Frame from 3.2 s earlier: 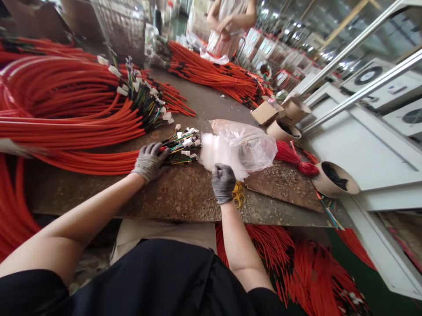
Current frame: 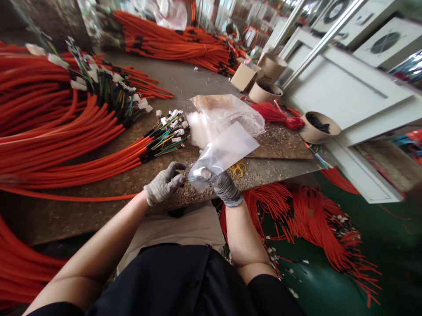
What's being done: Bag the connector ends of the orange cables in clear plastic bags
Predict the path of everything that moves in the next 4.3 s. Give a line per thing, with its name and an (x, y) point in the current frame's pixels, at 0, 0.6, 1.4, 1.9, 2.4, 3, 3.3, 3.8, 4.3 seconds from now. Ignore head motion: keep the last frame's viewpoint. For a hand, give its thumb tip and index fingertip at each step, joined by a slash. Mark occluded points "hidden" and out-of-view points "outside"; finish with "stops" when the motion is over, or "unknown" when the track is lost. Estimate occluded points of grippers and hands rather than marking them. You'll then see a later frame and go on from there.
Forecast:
orange cable with white connector: (89, 198) (90, 199) (83, 202) (78, 199) (90, 196) (82, 190) (87, 190) (81, 204) (85, 205)
small clear plastic bag: (224, 152) (228, 147) (210, 161) (192, 174) (182, 156) (169, 139) (185, 150) (176, 160) (178, 182)
yellow rubber band: hidden hidden hidden hidden (223, 157) (178, 165) (183, 158) (163, 177) (169, 194)
left hand: (186, 177)/(185, 170) (194, 178)/(194, 174) (180, 165)/(180, 160) (184, 179)/(179, 181) (186, 169)/(181, 169) (175, 156)/(172, 159) (181, 163)/(180, 154) (179, 173)/(172, 176) (183, 232)/(179, 232)
right hand: (202, 169)/(201, 161) (204, 175)/(198, 163) (186, 174)/(184, 168) (186, 176)/(188, 162) (218, 165)/(218, 166) (183, 167)/(175, 166) (180, 164)/(177, 158) (171, 166)/(163, 171) (197, 162)/(199, 163)

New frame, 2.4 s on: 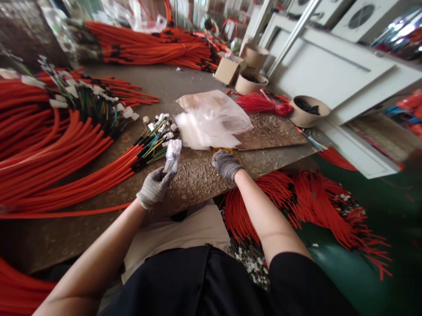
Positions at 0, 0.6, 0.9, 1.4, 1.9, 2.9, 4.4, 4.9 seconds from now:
orange cable with white connector: (82, 213) (76, 213) (80, 210) (79, 221) (84, 223) (79, 225) stops
orange cable with white connector: hidden hidden hidden hidden hidden (89, 193) (83, 216) (65, 220)
small clear plastic bag: (171, 160) (157, 146) (174, 154) (164, 165) (170, 187) (180, 227) stops
small clear plastic bag: hidden hidden hidden hidden hidden (194, 156) (193, 166) (177, 172)
yellow rubber band: (216, 154) (171, 168) (174, 161) (154, 184) (163, 200) (178, 226) stops
left hand: (178, 172)/(174, 172) (165, 160)/(163, 163) (171, 167)/(170, 158) (169, 178)/(164, 181) (183, 235)/(179, 236) (181, 170)/(174, 172) (170, 179)/(165, 174) (145, 176)/(149, 166)
right hand: (212, 163)/(211, 164) (174, 170)/(166, 171) (169, 168)/(167, 163) (158, 173)/(153, 178) (188, 163)/(191, 163) (194, 152)/(197, 154) (188, 155)/(183, 156) (149, 192)/(151, 187)

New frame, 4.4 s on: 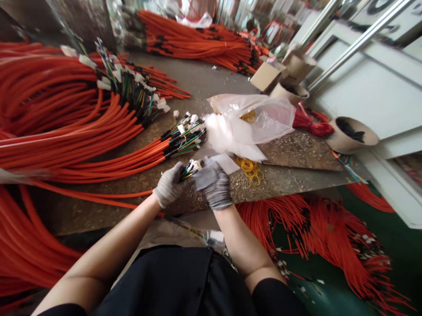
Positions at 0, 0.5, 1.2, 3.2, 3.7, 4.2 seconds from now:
orange cable with white connector: (109, 196) (94, 196) (110, 199) (93, 198) (98, 201) (98, 200)
small clear plastic bag: (216, 170) (197, 173) (201, 164) (195, 181) (204, 230) (196, 222)
yellow rubber band: hidden hidden (242, 163) hidden hidden (188, 220)
left hand: (192, 178)/(187, 172) (171, 171)/(173, 160) (190, 183)/(188, 185) (178, 176)/(176, 183) (190, 233)/(193, 232) (184, 154)/(182, 152)
right hand: (216, 159)/(209, 158) (171, 187)/(173, 183) (233, 169)/(233, 166) unknown

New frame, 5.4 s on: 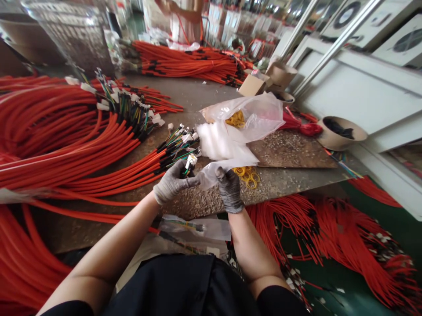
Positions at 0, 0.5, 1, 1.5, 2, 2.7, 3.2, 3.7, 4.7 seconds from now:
orange cable with white connector: (109, 202) (115, 202) (104, 202) (105, 201) (102, 204) (101, 206) (100, 209) (103, 206) (101, 212)
small clear plastic bag: (216, 172) (206, 176) (200, 179) (201, 174) (183, 159) (195, 177) (177, 155) (213, 209) (198, 218)
yellow rubber band: hidden hidden hidden hidden (191, 179) (187, 176) (196, 184) (205, 193) (199, 218)
left hand: (199, 178)/(190, 170) (200, 181)/(192, 174) (181, 179)/(185, 173) (194, 197)/(195, 195) (194, 184)/(189, 180) (192, 186)/(190, 177) (181, 169)/(181, 173) (196, 211)/(192, 212) (206, 177)/(201, 177)
right hand: (217, 167)/(220, 181) (224, 157)/(208, 157) (182, 191)/(187, 182) (191, 189)/(194, 185) (190, 177)/(190, 179) (187, 185)/(184, 177) unknown

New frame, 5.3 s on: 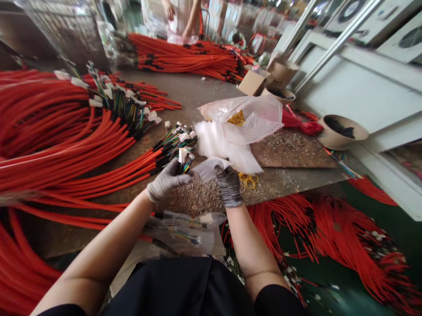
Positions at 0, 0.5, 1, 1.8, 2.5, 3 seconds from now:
orange cable with white connector: (102, 206) (111, 206) (103, 206) (117, 206) (112, 210) (107, 210)
small clear plastic bag: (211, 169) (218, 172) (204, 173) (198, 171) (194, 169) (187, 160)
yellow rubber band: hidden hidden hidden (234, 167) (227, 172) (203, 188)
left hand: (192, 173)/(189, 166) (200, 181)/(195, 175) (187, 182)/(186, 171) (197, 187)/(195, 190) (198, 188)/(196, 180) (192, 178)/(191, 177)
right hand: (213, 165)/(216, 173) (233, 157)/(223, 154) (193, 188)/(195, 180) (233, 173)/(232, 176) (220, 170)/(220, 173) (201, 191)/(193, 186)

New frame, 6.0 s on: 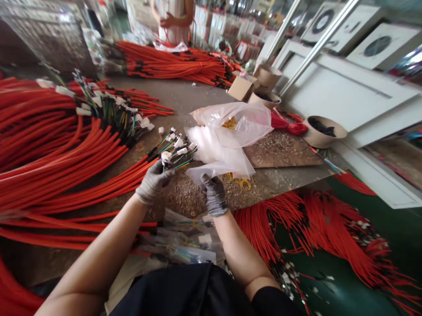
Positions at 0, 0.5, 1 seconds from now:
orange cable with white connector: (99, 202) (99, 218) (82, 220)
small clear plastic bag: (208, 172) (204, 177) (194, 174)
left hand: (182, 171)/(177, 167) (187, 186)/(183, 181) (169, 184)/(169, 172)
right hand: (198, 174)/(203, 182) (212, 163)/(206, 163) (173, 191)/(175, 184)

